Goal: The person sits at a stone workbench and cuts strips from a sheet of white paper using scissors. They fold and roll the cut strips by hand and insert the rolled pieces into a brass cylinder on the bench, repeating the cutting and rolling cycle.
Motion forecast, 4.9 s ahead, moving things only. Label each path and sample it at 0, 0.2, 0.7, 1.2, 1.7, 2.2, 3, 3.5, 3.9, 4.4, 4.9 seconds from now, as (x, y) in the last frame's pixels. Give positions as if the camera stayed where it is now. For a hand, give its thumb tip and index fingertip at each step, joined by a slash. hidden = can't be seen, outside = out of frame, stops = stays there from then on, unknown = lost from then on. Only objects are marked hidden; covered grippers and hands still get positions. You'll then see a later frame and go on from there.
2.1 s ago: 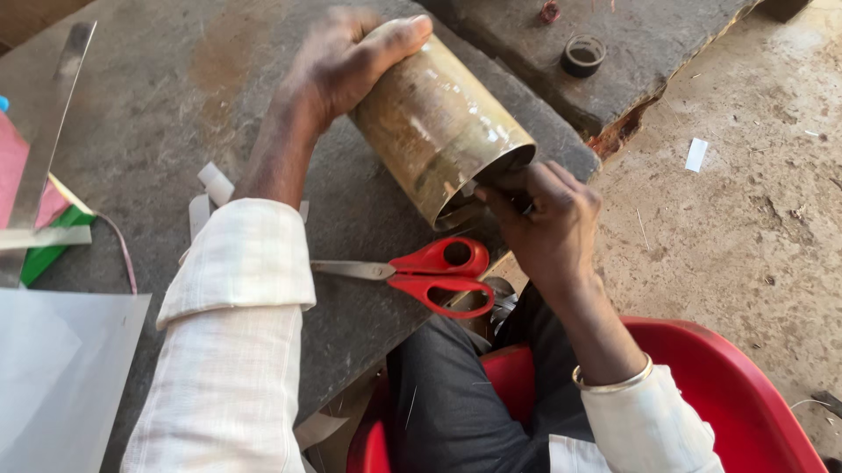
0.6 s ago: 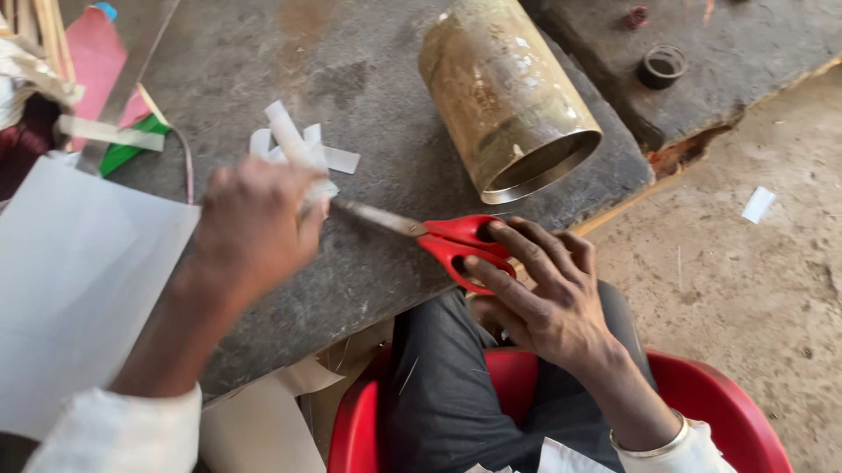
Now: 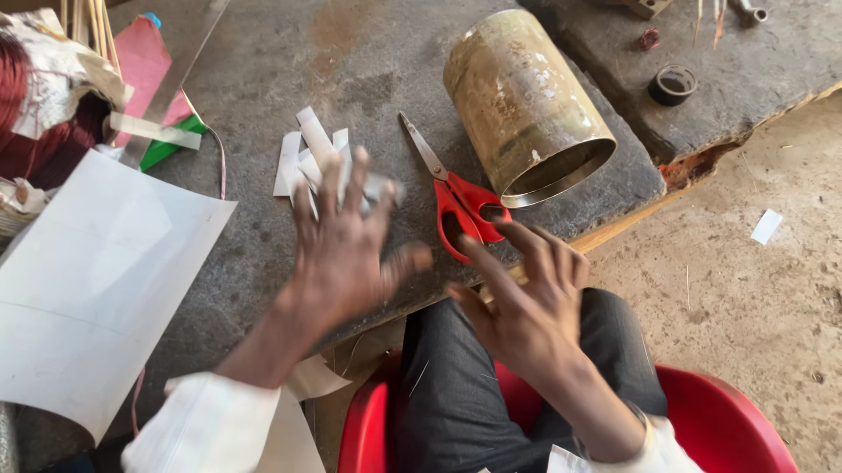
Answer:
white paper strip: (375, 188) (405, 288) (497, 408) outside outside outside (546, 467) (538, 435) outside outside outside
left hand: (428, 255)/(388, 187) (420, 356)/(421, 305) (491, 393)/(494, 380) (516, 447)/(517, 435) outside/(534, 465) outside/(527, 463) (548, 455)/(549, 450) (531, 448)/(516, 424) (525, 438)/(526, 436) (529, 446)/(530, 441) (530, 455)/(528, 453)
right hand: (453, 290)/(471, 242) (503, 328)/(516, 298) (510, 385)/(507, 360) (528, 443)/(529, 438) outside/(543, 463) (537, 465)/(539, 458) (567, 458)/(560, 449) (553, 425)/(549, 412) (538, 446)/(534, 427) (542, 453)/(538, 432) (539, 449)/(538, 442)

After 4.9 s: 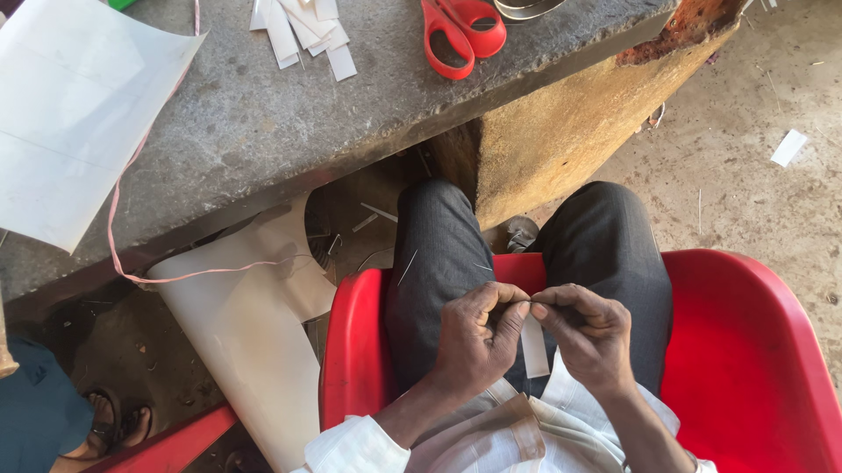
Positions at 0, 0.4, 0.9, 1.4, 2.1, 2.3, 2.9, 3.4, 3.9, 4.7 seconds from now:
red-handled scissors: (451, 18) (451, 18) (451, 18) (477, 72) (559, 68) (556, 69) (554, 78) (552, 72) (557, 71) (562, 83)
white paper strip: (533, 343) (529, 324) (463, 251) (379, 108) (357, 108) (360, 114) (359, 115) (360, 119) (352, 119) (361, 101)
left hand: (523, 302)/(522, 303) (523, 299)/(525, 296) (447, 241)/(444, 240) (367, 91)/(363, 86) (391, 141)/(390, 105) (395, 142)/(390, 111) (386, 147)/(390, 115) (382, 146)/(383, 119) (385, 151)/(391, 120) (294, 77)/(331, 80)
right hand: (534, 310)/(534, 305) (542, 299)/(541, 294) (504, 256)/(493, 218) outside (416, 91)/(458, 79) (413, 105)/(456, 95) (413, 90)/(452, 85) (418, 112)/(453, 97) (418, 73)/(460, 71) (424, 58)/(468, 63)

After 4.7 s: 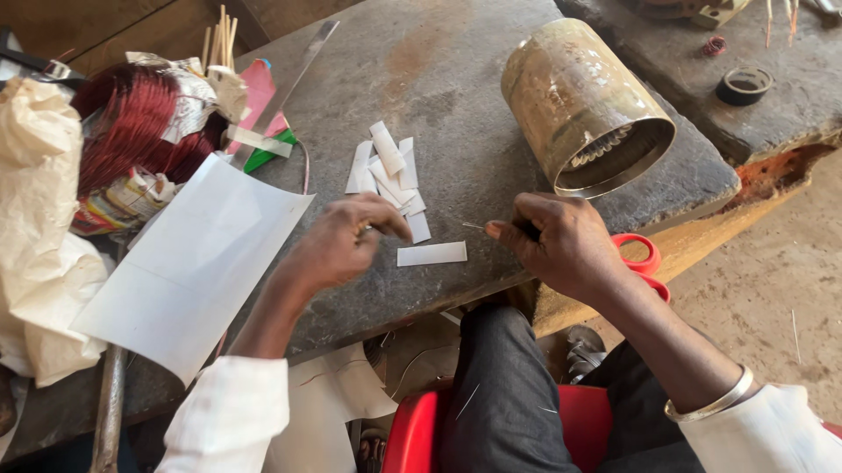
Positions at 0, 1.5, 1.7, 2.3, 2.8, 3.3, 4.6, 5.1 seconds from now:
brass cylinder: (585, 108) (585, 108) (585, 108) (585, 108) (585, 108) (585, 108) (574, 125) (560, 126)
red-handled scissors: (624, 260) (610, 233) (608, 228) (605, 231) (598, 238) (507, 244) stops
white paper strip: (432, 254) (436, 266) (436, 267) (436, 264) (436, 280) hidden (587, 402) (566, 369)
left hand: (377, 234)/(408, 236) (453, 296)/(459, 270) (454, 294)/(459, 271) (457, 293)/(458, 269) (463, 325)/(466, 302) (452, 376)/(444, 357) (658, 56)/(580, 37) (527, 26)/(497, 49)
right hand: (491, 228)/(531, 231) (496, 267)/(521, 257) (495, 268)/(523, 261) (495, 276)/(518, 265) (466, 253)/(478, 243) (482, 399)/(460, 351) (599, 416)/(596, 399) (578, 388)/(579, 366)

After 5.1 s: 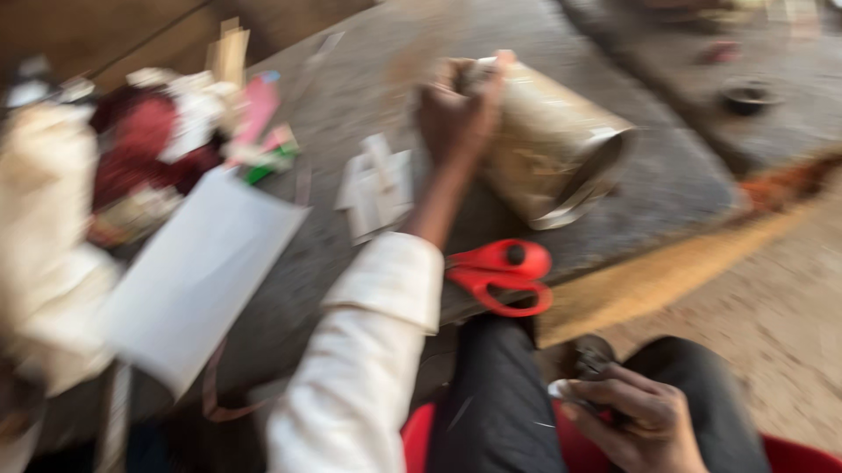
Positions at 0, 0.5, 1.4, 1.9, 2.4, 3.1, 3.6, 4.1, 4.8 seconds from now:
brass cylinder: (550, 142) (550, 136) (552, 153) (559, 154) (554, 154) (549, 154) (538, 157) (526, 149) (509, 139)
white paper strip: (559, 389) (608, 238) hidden hidden hidden hidden hidden hidden hidden
left hand: (511, 41)/(485, 63) (493, 44)/(482, 49) (626, 80)/(607, 58) (609, 83)/(591, 84) (604, 83)/(591, 83) (600, 84)/(609, 55) (600, 90)/(597, 73) unknown
right hand: (570, 410)/(570, 388) (617, 254)/(626, 247) (586, 184)/(591, 183) (569, 198)/(580, 197) (577, 198)/(581, 193) (569, 196)/(581, 183) (572, 186)/(573, 176) (576, 177)/(587, 173) (560, 185)/(607, 128)

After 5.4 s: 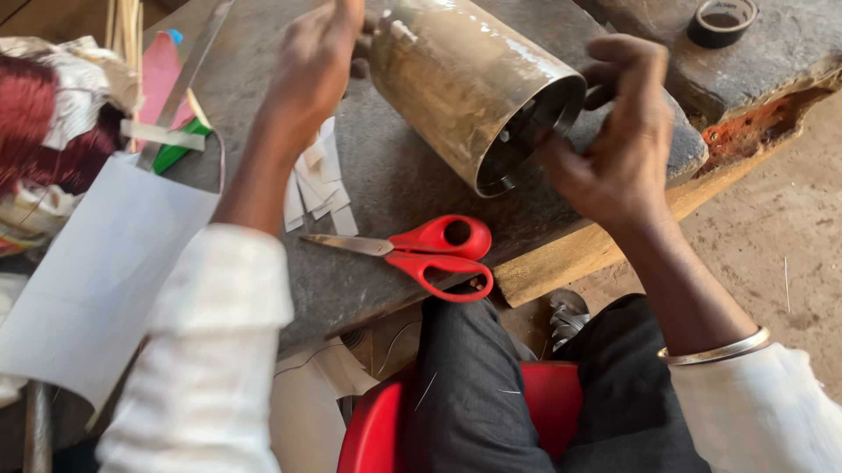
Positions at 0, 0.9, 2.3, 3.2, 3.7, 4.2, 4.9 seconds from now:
brass cylinder: (471, 92) (478, 135) stops
red-handled scissors: (414, 250) (416, 263) (440, 214) stops
white paper strip: hidden hidden (361, 260) outside outside outside outside
left hand: (359, 1)/(384, 38) (351, 116)/(321, 124) (361, 239)/(357, 217) (514, 470)/(520, 460) outside/(513, 472) outside/(511, 468) (523, 469)/(522, 466)
right hand: (557, 120)/(604, 55) (465, 309)/(458, 282) (525, 444)/(550, 396) outside/(532, 467) (539, 471)/(534, 456) (538, 465)/(538, 458) outside

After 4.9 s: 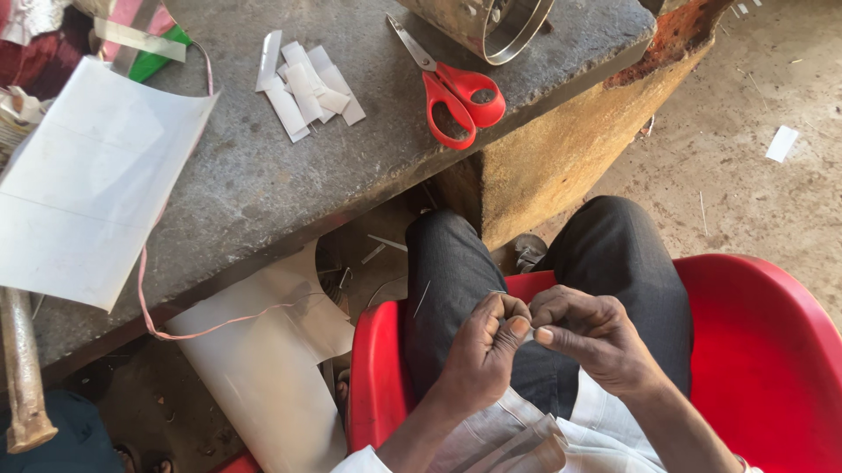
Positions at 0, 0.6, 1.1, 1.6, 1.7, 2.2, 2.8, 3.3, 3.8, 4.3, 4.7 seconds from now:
red-handled scissors: (446, 84) (446, 84) (446, 84) (446, 84) (446, 84) (446, 84) (446, 84) (446, 84) (446, 84) (486, 92) (435, 96)
white paper strip: (529, 335) (523, 309) (533, 349) (533, 351) (533, 352) (538, 343) (532, 341) (533, 320) (515, 303) (360, 182) (336, 160)
left hand: (530, 317)/(526, 322) (519, 319)/(503, 294) (525, 308)/(527, 309) (526, 311)/(526, 309) (527, 312)/(528, 309) (525, 307)/(527, 301) (527, 308)/(525, 304) (528, 307)/(527, 304) (508, 296)/(509, 296) (351, 186)/(360, 172) (385, 207)/(358, 163)
right hand: (544, 334)/(539, 331) (545, 305)/(537, 296) (535, 320)/(533, 312) (540, 321)/(534, 309) (542, 322)/(538, 313) (547, 314)/(541, 301) (546, 310)/(545, 300) (549, 307)/(546, 299) (523, 302)/(518, 296) (410, 82)/(397, 36) (421, 87)/(389, 48)

